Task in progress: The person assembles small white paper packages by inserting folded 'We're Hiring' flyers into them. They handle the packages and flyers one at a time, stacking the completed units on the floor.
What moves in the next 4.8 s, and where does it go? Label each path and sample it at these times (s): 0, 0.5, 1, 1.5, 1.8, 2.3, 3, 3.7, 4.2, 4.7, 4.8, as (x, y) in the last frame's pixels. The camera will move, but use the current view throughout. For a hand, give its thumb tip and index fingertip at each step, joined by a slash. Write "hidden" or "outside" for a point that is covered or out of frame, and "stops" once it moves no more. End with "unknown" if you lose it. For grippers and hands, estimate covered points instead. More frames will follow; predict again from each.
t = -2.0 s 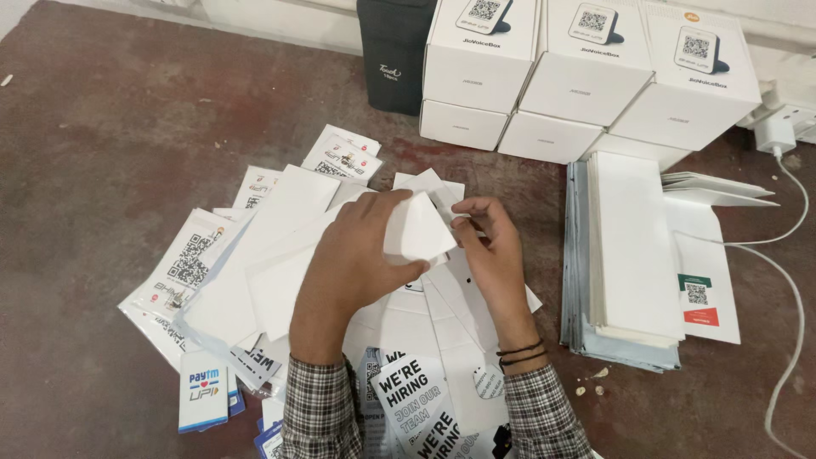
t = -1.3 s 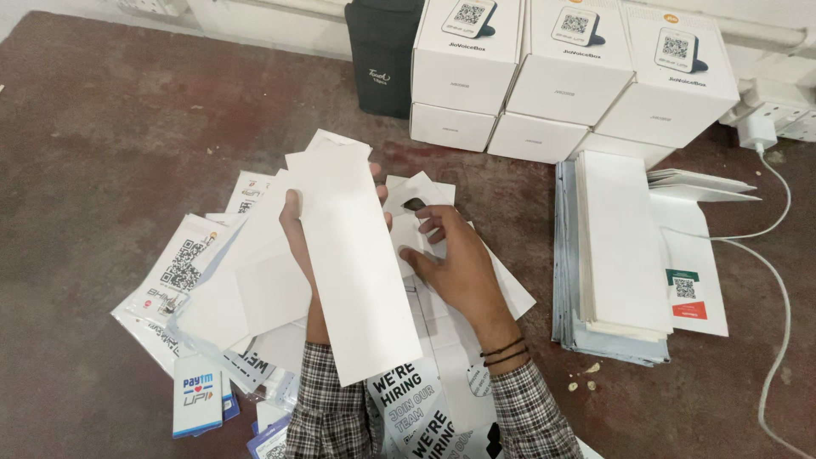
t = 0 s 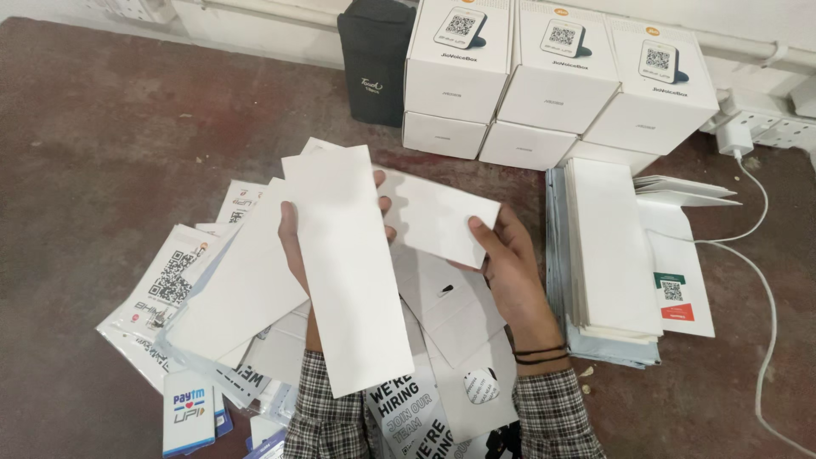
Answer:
plain white paper strip: (347, 268) (322, 238) (329, 242) (360, 207) (440, 207) (511, 207) (547, 189) (704, 183) (614, 235) (605, 237) (603, 237)
plain white paper strip: (427, 217) (354, 239) (361, 253) (365, 208) (446, 207) (512, 207) (547, 189) (707, 182) (616, 235) (607, 237) (606, 237)
left hand: (282, 211)/(342, 168) (250, 224)/(291, 179) (271, 225)/(302, 183) (413, 216)/(405, 162) (482, 241)/(457, 175) (502, 256)/(485, 195) (502, 286)/(481, 189) (503, 279)/(508, 255) stops
right hand: (473, 219)/(469, 204) (415, 285)/(404, 266) (486, 226)/(475, 216) (515, 219)/(509, 214) (536, 212)/(529, 210) (526, 216)/(521, 183) (502, 240)/(550, 176) (641, 202)/(742, 177) (587, 235)/(645, 213) (573, 243)/(632, 207) (572, 243)/(631, 208)

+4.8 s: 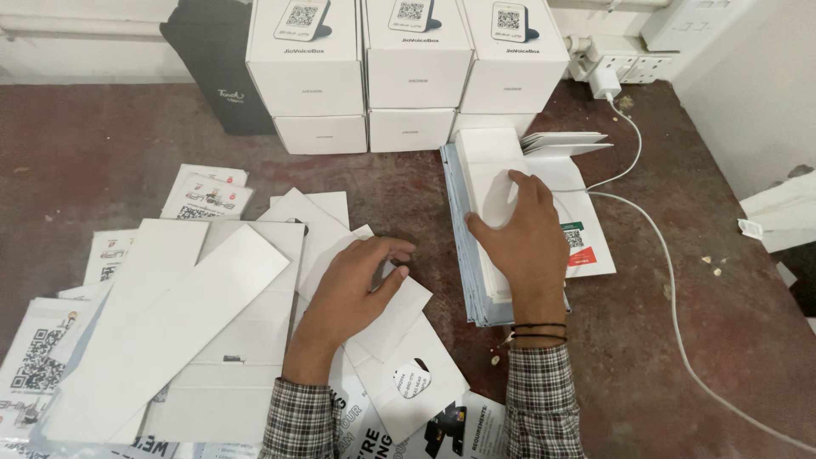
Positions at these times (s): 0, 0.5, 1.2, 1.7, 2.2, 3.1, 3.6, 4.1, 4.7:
plain white paper strip: (172, 329) (172, 329) (161, 336) (199, 292) (285, 269) (308, 233) (309, 234) (322, 216) (327, 212)
plain white paper strip: (139, 293) (139, 293) (139, 293) (139, 293) (139, 293) (140, 314) (140, 301) (237, 259) (283, 265)
left hand: (407, 269)/(409, 250) (398, 271)/(399, 250) (275, 285)/(212, 234) (271, 243)/(178, 199) (201, 213)/(231, 177) (194, 279)/(94, 265) (175, 272)/(75, 268) (135, 236)/(236, 209) (226, 224)/(284, 201)
right hand: (470, 220)/(516, 174) (415, 196)/(439, 160) (310, 257)/(308, 235) (304, 259)/(309, 241) (308, 269)/(291, 247) (326, 237)/(314, 209) (325, 236)/(315, 211) (346, 220)/(336, 190) (353, 219)/(338, 192)

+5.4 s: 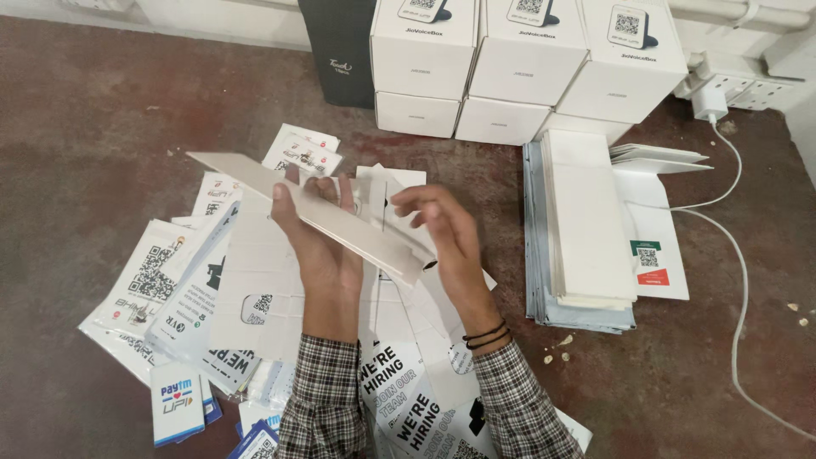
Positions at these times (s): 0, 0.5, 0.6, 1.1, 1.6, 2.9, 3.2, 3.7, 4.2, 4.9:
plain white paper strip: (329, 219) (345, 191) (345, 185) (447, 164) (447, 165) (640, 149) (649, 182) (591, 211) stops
plain white paper strip: (312, 214) (343, 192) (342, 187) (447, 164) (447, 165) (646, 148) (657, 182) (594, 211) (594, 209) hidden
left hand: (276, 187)/(296, 163) (368, 180)/(333, 156) (383, 184)/(324, 156) (414, 190)/(407, 163) (415, 190)/(420, 178) (461, 236)/(464, 218) (466, 236)/(470, 220) (467, 235)/(469, 220) (462, 234)/(465, 220) (362, 214)/(333, 185)
right hand: (431, 208)/(406, 201) (447, 203)/(426, 205) (432, 214)/(421, 196) (454, 216)/(459, 159) (454, 208)/(465, 157) (578, 176)/(660, 122) (602, 197)/(674, 145) (551, 216)/(604, 179) (540, 201)/(601, 157) (404, 248)/(428, 209)

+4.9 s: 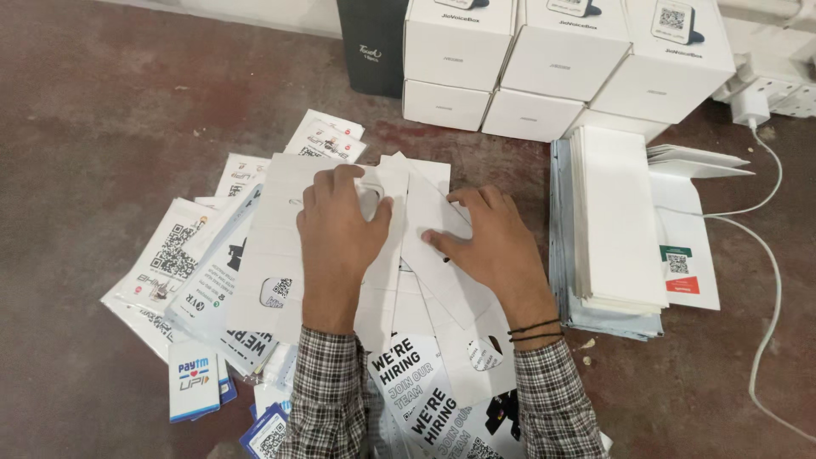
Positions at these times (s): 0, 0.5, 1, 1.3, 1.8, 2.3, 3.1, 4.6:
white card with cutouts: (383, 252) (379, 247) (394, 220) (394, 212) (391, 212) (386, 210) (356, 224) (409, 178)
white card with cutouts: (440, 240) (438, 242) (430, 260) (420, 259) (433, 259) (471, 194) (377, 218) (421, 172)
left hand: (386, 205)/(358, 175) (404, 232)/(352, 161) (409, 176)/(358, 121) (389, 163)/(371, 121) (365, 167)/(366, 125) (356, 180)/(354, 127) (302, 174)/(330, 130) (375, 184)/(400, 148)
right hand: (427, 241)/(452, 203) (416, 253)/(440, 201) (413, 256)/(437, 220) (386, 254)/(408, 224) (416, 238)/(428, 187) (475, 200)/(489, 141) (428, 213)/(419, 195) (458, 188)/(469, 138)

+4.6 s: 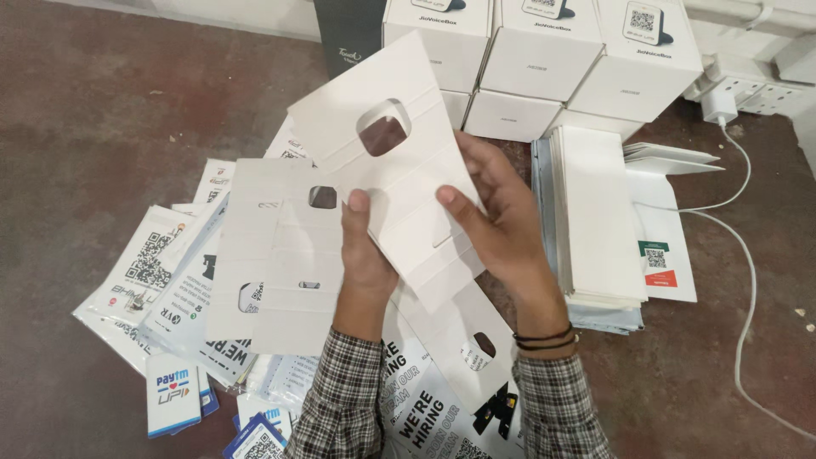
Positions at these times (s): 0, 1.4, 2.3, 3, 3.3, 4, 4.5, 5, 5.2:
white card with cutouts: (389, 179) (513, 153) (508, 202) (492, 218) (496, 217) hidden hidden hidden hidden
white card with cutouts: (402, 172) (517, 152) (525, 190) (506, 205) (509, 204) (494, 200) stops
white card with cutouts: hidden (316, 257) (316, 257) (316, 257) (316, 257) (316, 257) (322, 256) (349, 241) (337, 229)
white card with cutouts: (449, 316) (449, 316) (449, 316) (449, 316) (449, 316) (449, 316) (412, 307) (417, 312) (432, 300)
left hand: (354, 185)/(380, 148) (480, 202)/(459, 153) (488, 240)/(473, 188) (457, 234)/(450, 225) (452, 230)/(450, 208) (418, 209)/(416, 186) (368, 215)/(302, 166) (377, 188)/(310, 144) (302, 154)/(341, 130)
right hand: (438, 188)/(448, 139) (516, 182)/(538, 145) (525, 201)/(544, 156) (475, 211)/(485, 174) (462, 214)/(486, 177) (435, 212)/(442, 200) (386, 273)/(407, 213) (394, 284)/(404, 213) (407, 261)/(409, 203)

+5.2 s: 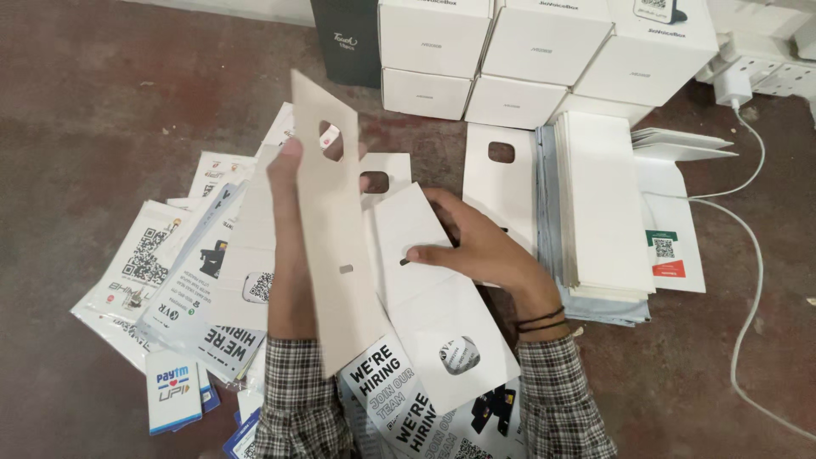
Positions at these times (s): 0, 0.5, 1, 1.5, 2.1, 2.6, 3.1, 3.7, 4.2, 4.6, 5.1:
white card with cutouts: (334, 223) (375, 228) (380, 240) (327, 248) (396, 210) (439, 280) (390, 210) (461, 154) (471, 137) (500, 155) (507, 195)
white card with cutouts: (433, 296) (489, 207) (396, 226) (357, 223) (439, 257) (447, 280) (400, 206) (456, 155) (469, 138) (498, 156) (510, 192)
left hand: (293, 145)/(337, 118) (338, 156)/(391, 140) (345, 175)/(399, 144) (272, 183)/(321, 124) (305, 169)/(364, 125) (426, 191)/(466, 174) (372, 186)/(401, 141) (434, 187)/(420, 139) (443, 198)/(431, 146) (459, 206)/(451, 162) (474, 227)/(466, 193)
right hand: (407, 255)/(410, 194) (503, 171)/(505, 143) (397, 215)/(408, 158) (423, 248)/(436, 213) (538, 176)/(523, 175) (483, 175)/(509, 128) (445, 185)/(439, 185) (477, 174)/(497, 131) (479, 177)/(492, 136) (519, 166)/(535, 129) (516, 196)/(550, 154)

